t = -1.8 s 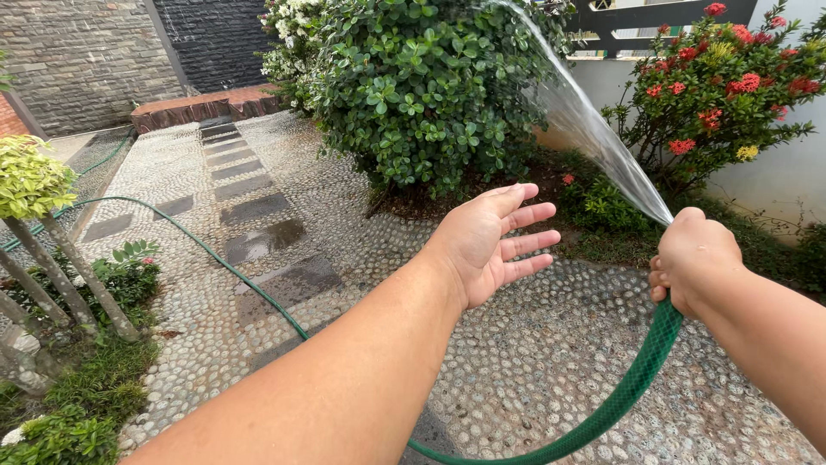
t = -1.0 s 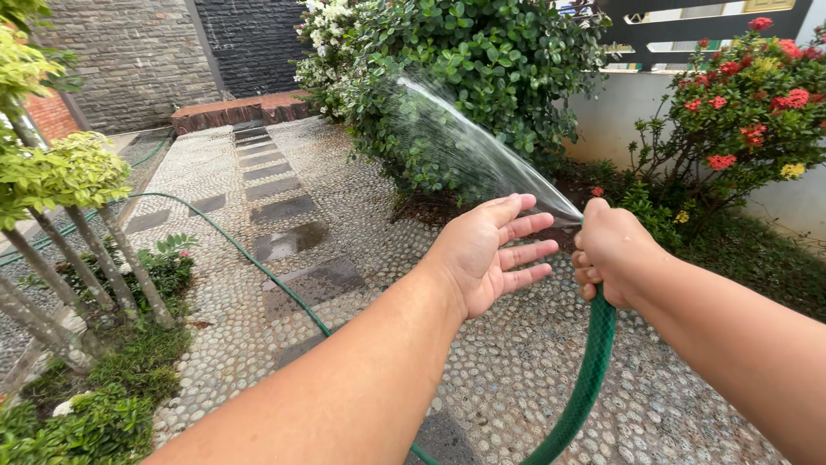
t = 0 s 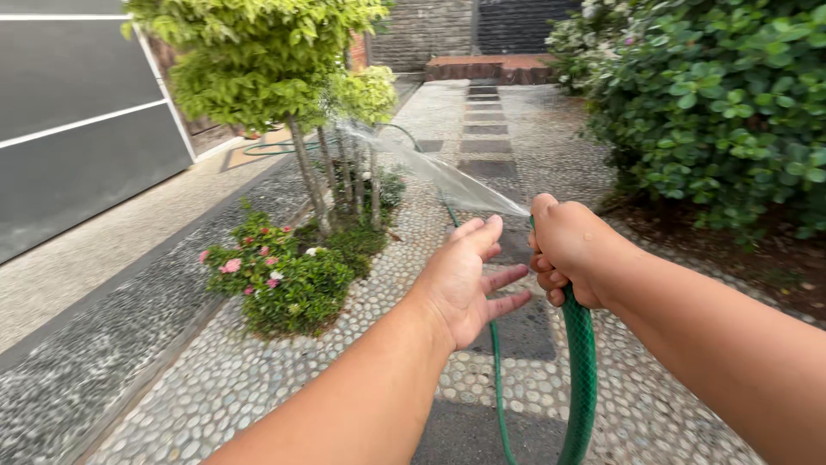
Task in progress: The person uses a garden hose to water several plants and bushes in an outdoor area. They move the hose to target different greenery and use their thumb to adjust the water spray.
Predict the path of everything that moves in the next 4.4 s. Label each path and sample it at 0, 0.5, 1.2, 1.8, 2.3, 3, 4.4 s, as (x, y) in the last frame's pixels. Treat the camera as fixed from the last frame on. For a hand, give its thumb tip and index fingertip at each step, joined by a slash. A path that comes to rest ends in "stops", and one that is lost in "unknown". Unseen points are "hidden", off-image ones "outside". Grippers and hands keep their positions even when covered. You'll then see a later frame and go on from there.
green garden hose: (582, 362) (543, 359) (579, 377) (600, 421) outside outside (716, 437)
left hand: (495, 217)/(489, 218) (538, 277)/(546, 305) (524, 286)/(541, 304) (568, 340)/(546, 337) (519, 387)/(480, 363) (520, 395)/(486, 368) (555, 298)/(515, 284)
right hand: (537, 212)/(537, 244) (471, 181)/(478, 223) (475, 229)/(481, 236) (493, 313)/(501, 332) (523, 396)/(532, 400) (534, 371)/(540, 373) (585, 330)/(588, 327)

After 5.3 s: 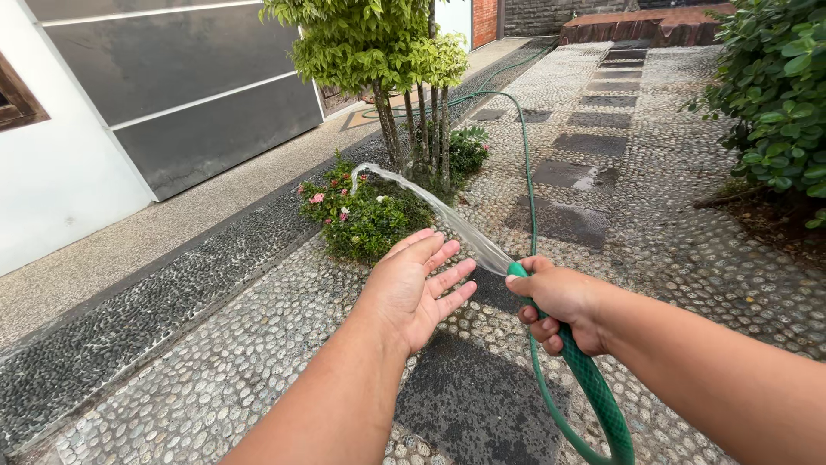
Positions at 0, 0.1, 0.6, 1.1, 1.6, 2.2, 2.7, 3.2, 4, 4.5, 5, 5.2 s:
green garden hose: (594, 387) (596, 389) (623, 432) (631, 454) (650, 441) (658, 414) (650, 342) (612, 266) (597, 186) (585, 118) (584, 93) (586, 101)
left hand: (435, 236)/(435, 229) (440, 239)/(441, 232) (484, 263)/(480, 252) (491, 274)/(479, 265) (488, 265)/(484, 257) (490, 241)/(487, 234) (501, 167)/(504, 164) (462, 80)/(467, 74) (415, 15)/(421, 11) outside outside outside
right hand: (511, 281)/(514, 281) (519, 281)/(523, 282) (534, 317)/(537, 314) (539, 324)/(539, 322) (568, 310)/(569, 310) (594, 282)/(596, 286) (591, 196)/(595, 199) (531, 98)/(537, 103) outside outside outside outside

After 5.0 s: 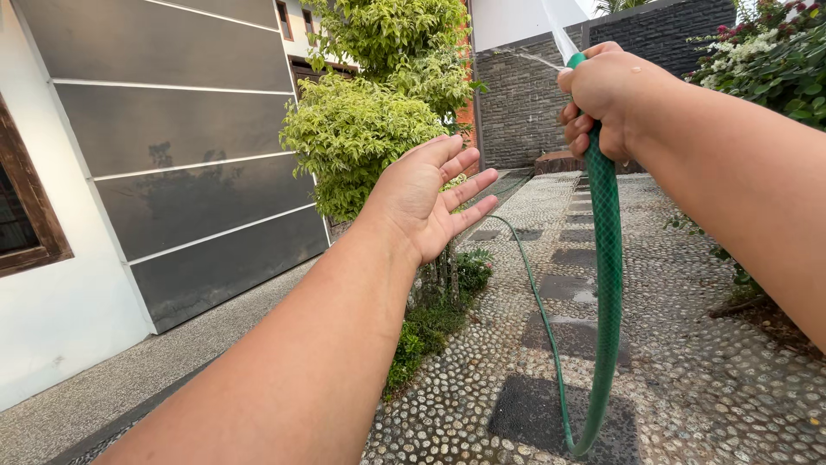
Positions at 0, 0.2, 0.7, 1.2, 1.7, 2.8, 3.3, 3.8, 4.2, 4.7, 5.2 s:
green garden hose: (608, 232) (609, 238) (592, 264) (543, 296) (549, 311) (557, 334) (556, 331) (566, 330) (567, 286) (630, 314) (599, 285)
left hand: (457, 138)/(462, 136) (458, 143)/(463, 139) (462, 164)/(462, 158) (473, 159)/(475, 156) (472, 161)/(471, 155) (450, 168)/(454, 165) (429, 168)/(432, 166) (434, 179)/(436, 178) (448, 172)/(448, 174) (450, 186)/(452, 185) (456, 183)/(459, 182)
right hand: (566, 77)/(580, 70) (568, 94)/(581, 94) (560, 109)/(557, 132) (503, 105)/(509, 172) (508, 149)/(516, 186) (493, 189)/(508, 227) (494, 189)/(507, 225) (518, 176)/(527, 215) (500, 132)/(513, 170) (551, 182)/(564, 210) (506, 144)/(529, 177)

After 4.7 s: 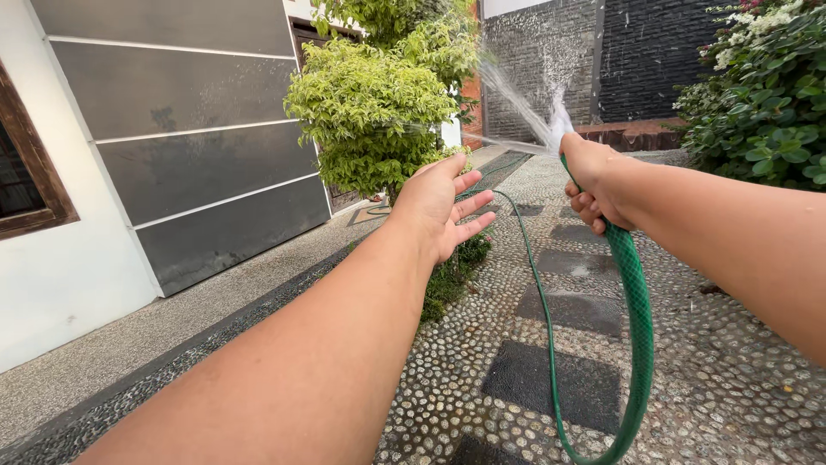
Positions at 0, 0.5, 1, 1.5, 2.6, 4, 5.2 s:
green garden hose: (636, 287) (608, 257) (616, 268) (612, 282) (603, 288) (585, 279) (605, 321)
right hand: (564, 155)/(576, 183) (520, 116)/(543, 149) (559, 114)/(564, 155) (552, 154)/(558, 183) (566, 136)/(567, 178) (603, 114)/(582, 159) (586, 166)/(577, 209)

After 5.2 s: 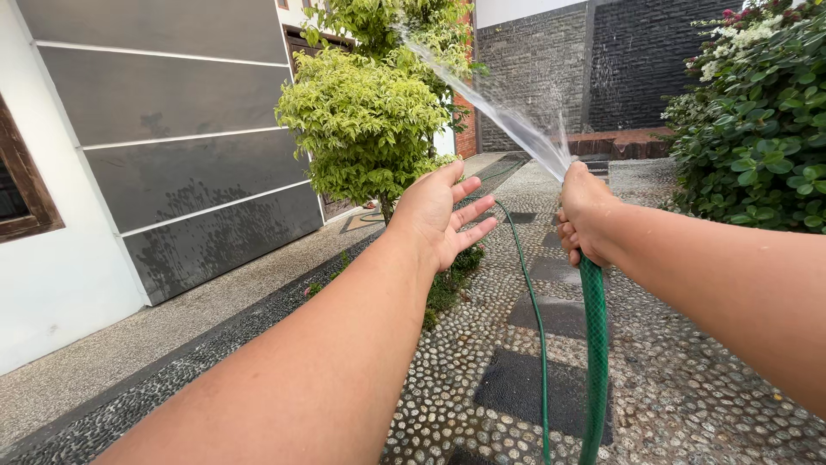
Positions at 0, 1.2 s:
green garden hose: (596, 323) (633, 436)
left hand: (458, 164)/(460, 168) (478, 257)/(479, 252)
right hand: (576, 168)/(568, 211) (578, 287)/(584, 326)

